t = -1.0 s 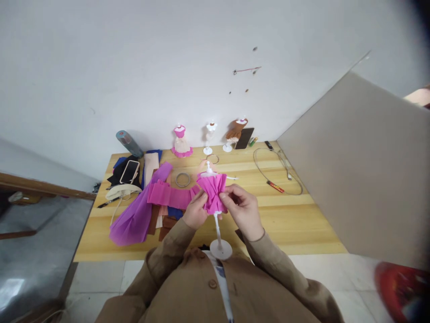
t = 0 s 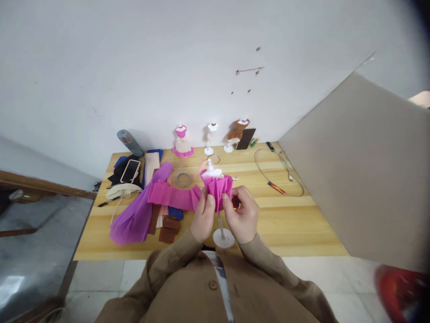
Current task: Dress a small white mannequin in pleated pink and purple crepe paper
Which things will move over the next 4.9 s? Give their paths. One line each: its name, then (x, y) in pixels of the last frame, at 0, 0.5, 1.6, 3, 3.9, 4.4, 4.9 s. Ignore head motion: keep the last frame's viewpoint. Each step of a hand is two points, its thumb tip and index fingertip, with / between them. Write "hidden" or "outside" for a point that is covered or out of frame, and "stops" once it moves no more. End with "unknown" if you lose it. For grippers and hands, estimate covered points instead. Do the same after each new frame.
left hand: (211, 192)/(216, 186) (219, 197)/(221, 190) (210, 192)/(217, 189) (217, 192)/(219, 192) (214, 194)/(213, 191) stops
right hand: (225, 194)/(226, 201) (222, 194)/(224, 200) (222, 195)/(224, 200) (220, 192)/(223, 187) (228, 192)/(228, 184) (221, 193)/(223, 190) (218, 193)/(220, 189)

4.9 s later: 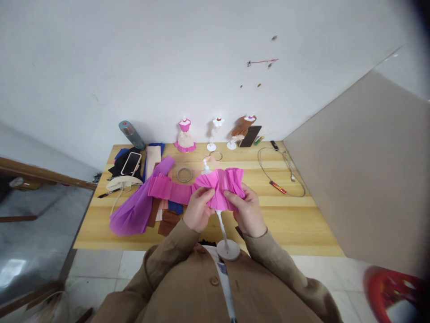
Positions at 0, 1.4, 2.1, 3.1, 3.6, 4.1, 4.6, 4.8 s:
small white mannequin on a stand: (216, 205) (217, 202) (215, 197) (197, 197) (200, 197) (203, 197) stops
short pleated pink crepe paper piece: (221, 187) (220, 183) (229, 182) (240, 189) (230, 181) (230, 174) (228, 176) (226, 179)
left hand: (218, 188)/(216, 187) (216, 191)/(211, 185) (228, 200)/(208, 176) (204, 189)/(199, 191) unknown
right hand: (223, 190)/(224, 186) (215, 190)/(218, 186) (222, 185)/(224, 182) (232, 188)/(236, 188) (223, 181)/(226, 182) (220, 175)/(224, 172) (220, 178)/(221, 174) (223, 179)/(222, 176)

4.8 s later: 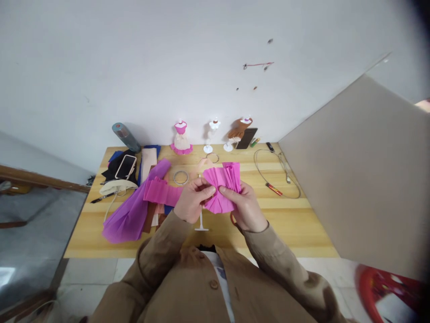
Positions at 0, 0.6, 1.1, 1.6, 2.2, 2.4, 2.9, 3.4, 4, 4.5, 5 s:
short pleated pink crepe paper piece: (222, 187) (217, 190) (216, 188) (217, 190) (217, 192) stops
left hand: (219, 188)/(215, 187) (213, 191)/(210, 189) (209, 191)/(205, 206) (209, 193)/(214, 198) (208, 198)/(213, 193) (203, 194)/(210, 195) (204, 193)/(211, 193) (204, 197)/(208, 189) (208, 203)/(206, 190) (205, 200)/(208, 190) (202, 198)/(207, 192)
right hand: (219, 187)/(218, 183) (214, 191)/(214, 192) (212, 191)/(212, 187) (212, 193)/(211, 191) (209, 196)/(209, 193) (211, 197)/(212, 195) (213, 196)/(213, 198) (211, 196)/(210, 196) (210, 199)/(210, 199) (209, 200)/(209, 197) (212, 198)/(214, 202)

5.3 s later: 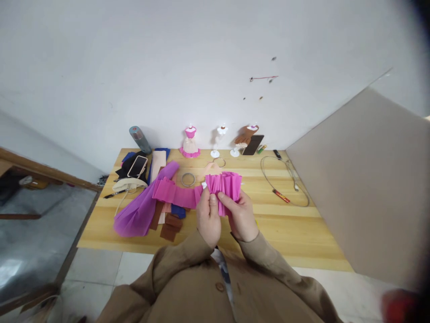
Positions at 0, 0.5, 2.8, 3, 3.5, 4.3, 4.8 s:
small white mannequin on a stand: (206, 203) (206, 203) (206, 203) (206, 203) (207, 199) (212, 191) (218, 179)
short pleated pink crepe paper piece: (224, 189) (225, 189) (205, 199) (206, 189) (207, 186) (213, 179) (219, 171)
left hand: (212, 191)/(217, 187) (215, 195)/(216, 188) (200, 203)/(203, 206) (201, 192)/(204, 194) (203, 188)/(207, 189) (205, 181)/(209, 183) (213, 174)/(217, 178)
right hand: (217, 193)/(219, 190) (217, 192)/(219, 191) (205, 197)/(205, 194) (204, 192)/(206, 193) (207, 189)/(207, 190) (214, 181)/(214, 184) (219, 173)/(220, 173)

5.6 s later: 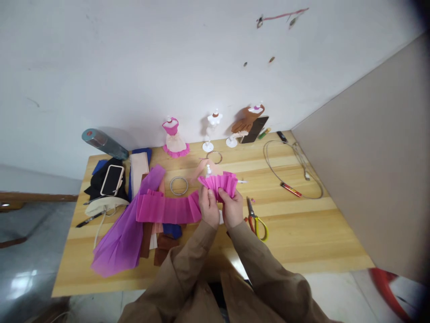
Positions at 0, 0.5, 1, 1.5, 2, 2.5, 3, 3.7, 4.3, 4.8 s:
small white mannequin on a stand: (214, 195) (217, 197) (234, 209) (242, 225) (240, 231) (238, 237) (237, 237) (231, 233) stops
short pleated pink crepe paper piece: (219, 185) (224, 187) (255, 200) (267, 217) (263, 223) (260, 230) (257, 230) (250, 226) (246, 227) (243, 229)
left hand: (209, 189)/(214, 188) (213, 192)/(220, 194) (233, 214)/(242, 222) (243, 233)/(251, 243) (237, 238)/(245, 258) (232, 241)/(241, 251) (232, 242)/(239, 256) (224, 235)/(233, 246) (222, 241)/(231, 250) (222, 246)/(228, 252)
right hand: (218, 188)/(219, 190) (221, 192)/(221, 189) (247, 211)/(246, 201) (258, 230)/(257, 213) (247, 237)/(251, 218) (250, 252)/(252, 236) (248, 244)/(246, 227) (238, 241)/(244, 222) (234, 245)/(236, 223) (229, 248)/(233, 226)

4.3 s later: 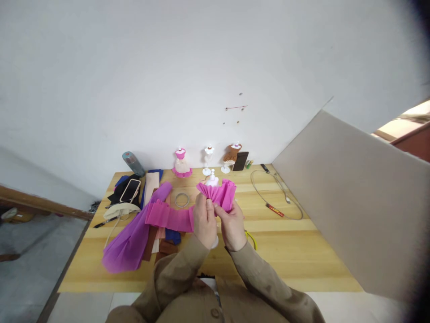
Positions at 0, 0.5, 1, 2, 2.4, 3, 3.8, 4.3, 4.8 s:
small white mannequin on a stand: (212, 203) (211, 203) (210, 205) (208, 211) (208, 210) (209, 209) (208, 212) stops
short pleated pink crepe paper piece: (218, 195) (218, 196) (217, 198) (215, 200) (214, 201) (214, 198) (213, 199) stops
left hand: (206, 200)/(211, 207) (207, 203)/(210, 210) (204, 201)/(209, 208) (199, 201)/(202, 207) (200, 200)/(202, 211) (208, 203)/(208, 209) (206, 202)/(208, 206) (200, 203)/(207, 207) (202, 203)/(199, 216)

